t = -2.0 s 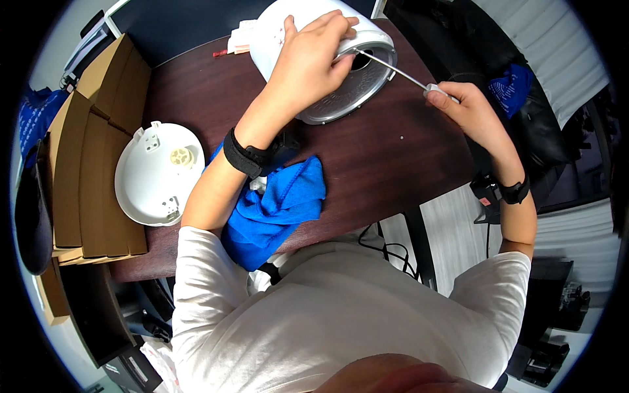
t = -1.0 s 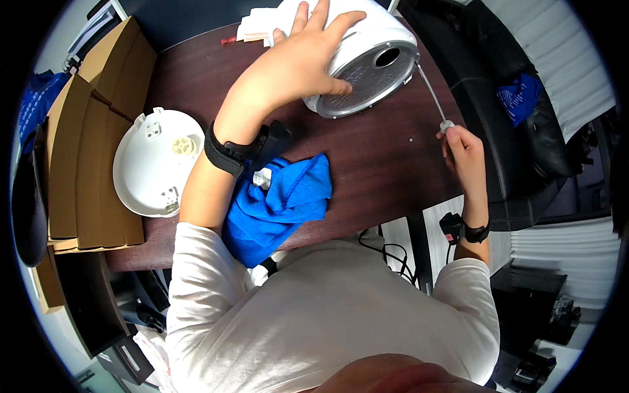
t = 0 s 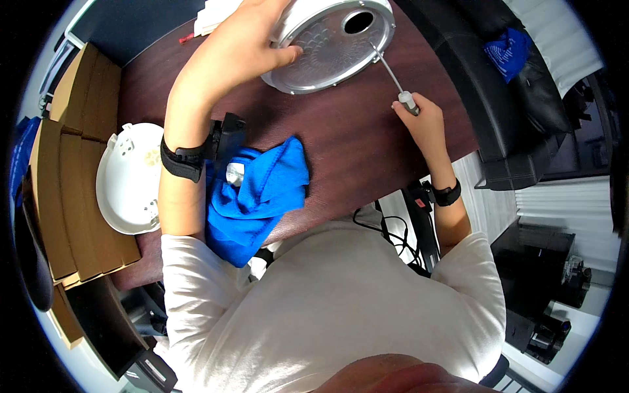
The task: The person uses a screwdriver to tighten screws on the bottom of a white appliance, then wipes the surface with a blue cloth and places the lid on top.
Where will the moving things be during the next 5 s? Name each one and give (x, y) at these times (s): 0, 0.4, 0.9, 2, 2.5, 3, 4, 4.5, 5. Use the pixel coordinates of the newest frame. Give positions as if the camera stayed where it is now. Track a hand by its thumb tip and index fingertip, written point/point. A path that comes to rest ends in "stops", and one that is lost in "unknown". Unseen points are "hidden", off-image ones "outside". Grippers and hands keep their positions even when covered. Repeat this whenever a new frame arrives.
white rice cooker with metal inner plate: (316, 28) (311, 26) (316, 20) (311, 16) (310, 18) (307, 19) (309, 19) (289, 14) (298, 17)
grey-handled screwdriver: (399, 87) (390, 95) (372, 37) (329, 17) (331, 19) (330, 22) (339, 17) (346, 9) (362, 31)
left hand: (300, 52)/outside (292, 51)/outside (297, 44)/outside (283, 43)/outside (293, 42)/outside (290, 39)/outside (296, 30)/outside (323, 25)/outside (310, 37)/outside
right hand: (396, 104)/(403, 104) (394, 108)/(399, 105) (337, 68)/(339, 65) (301, 40)/(309, 45) (302, 37)/(305, 44) (304, 41)/(304, 46) (309, 33)/(310, 44) (321, 30)/(321, 37) (359, 52)/(356, 61)

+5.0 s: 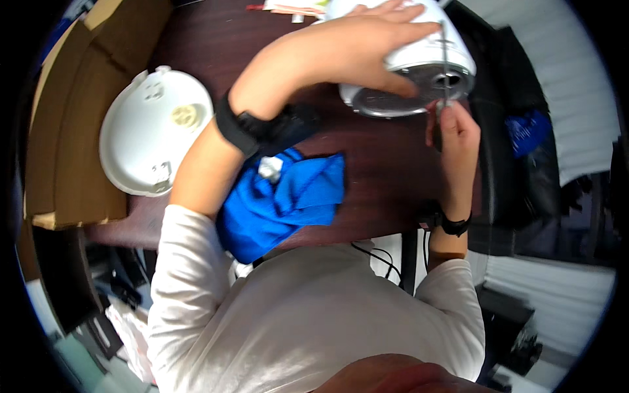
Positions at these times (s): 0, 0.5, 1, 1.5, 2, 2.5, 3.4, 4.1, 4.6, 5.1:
white rice cooker with metal inner plate: (403, 51) (407, 54) (404, 56) (407, 73) (407, 75) (407, 75) (402, 65) stops
grey-handled screwdriver: (445, 90) (462, 145) (496, 150) (495, 167) (485, 170) (485, 171) (441, 183) (469, 170) stops
left hand: (402, 74)/(438, 32) (416, 71)/(457, 40) (418, 73)/(453, 44) (424, 95)/(470, 74) (430, 97)/(475, 79) (432, 98)/(477, 80) (434, 101)/(478, 76) unknown
right hand: (437, 107)/(427, 111) (454, 164)/(464, 158) (485, 163)/(486, 161) (483, 183)/(491, 179) (477, 191)/(491, 182) (478, 194)/(491, 185) (452, 197)/(414, 205) (459, 191)/(469, 184) (466, 190)/(477, 183) (464, 191)/(474, 185)

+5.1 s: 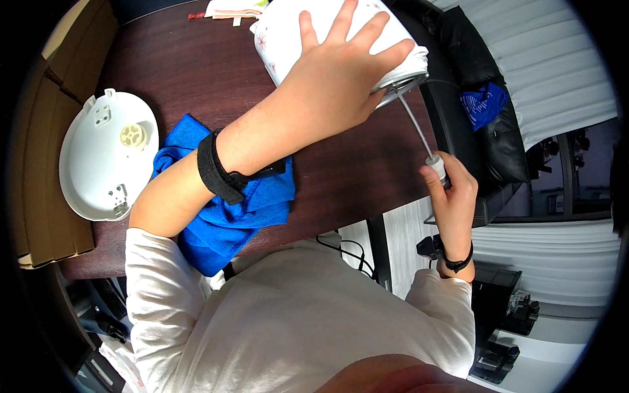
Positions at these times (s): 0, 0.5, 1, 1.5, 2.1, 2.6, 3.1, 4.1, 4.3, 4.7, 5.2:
grey-handled screwdriver: (427, 145) (395, 168) (420, 149) (419, 146) (428, 149) (403, 156) (412, 150) (415, 146) (416, 145) (419, 144) (402, 158)
right hand: (420, 167)/(430, 159) (415, 177)/(372, 198) (412, 171)/(416, 162) (412, 170)/(420, 160) (420, 173)/(432, 164) (410, 171)/(384, 185) (406, 168)/(406, 163) (408, 168)/(420, 157) (408, 167)/(421, 158) (413, 165)/(425, 157) (414, 166)/(380, 184)

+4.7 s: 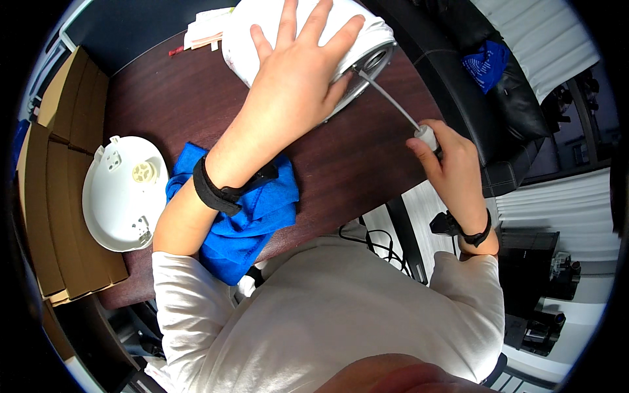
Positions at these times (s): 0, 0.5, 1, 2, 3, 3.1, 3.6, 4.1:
grey-handled screwdriver: (410, 119) (392, 138) (401, 128) (393, 127) (402, 118) (402, 120) (403, 117) (390, 138)
right hand: (408, 142)/(420, 131) (406, 143)/(378, 168) (399, 149)/(398, 144) (400, 142)/(386, 160) (399, 143)/(409, 129) (400, 144)/(409, 130) (401, 141)/(409, 131) (411, 137)/(380, 175)

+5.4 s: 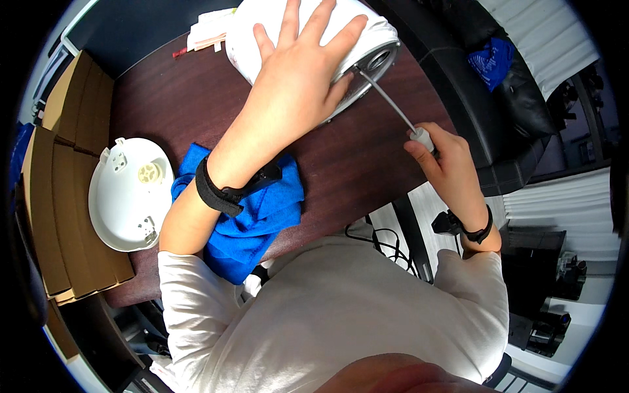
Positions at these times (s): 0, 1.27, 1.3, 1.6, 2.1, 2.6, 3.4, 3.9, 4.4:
grey-handled screwdriver: (407, 122) (404, 122) (404, 122) (402, 120) (380, 136) (402, 115) (395, 121) (388, 129) (404, 114)
right hand: (404, 147)/(411, 139) (407, 139)/(410, 140) (407, 139)/(410, 140) (405, 136)/(402, 143) (401, 136)/(364, 166) (404, 133)/(407, 130) (400, 136)/(392, 149) (395, 144)/(379, 154) (403, 138)/(413, 121)

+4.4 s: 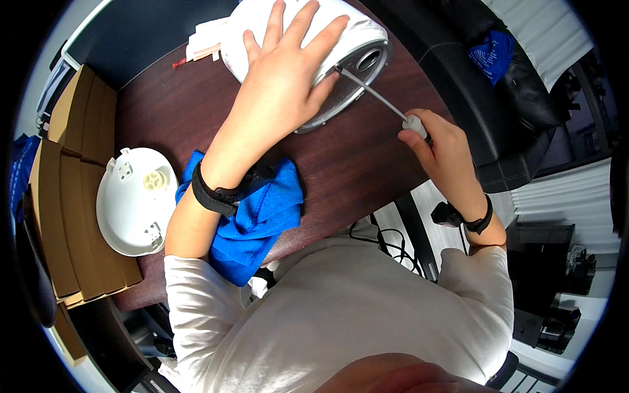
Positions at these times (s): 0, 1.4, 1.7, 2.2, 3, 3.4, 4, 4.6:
grey-handled screwdriver: (398, 113) (380, 125) (366, 138) (365, 143) (391, 115) (393, 116) (393, 116) (399, 111)
right hand: (397, 137)/(408, 119) (390, 134)/(377, 152) (375, 145)/(363, 175) (383, 144)/(359, 181) (394, 133)/(398, 128) (396, 134)/(401, 126) (396, 136)/(403, 128) (400, 129)/(410, 122)

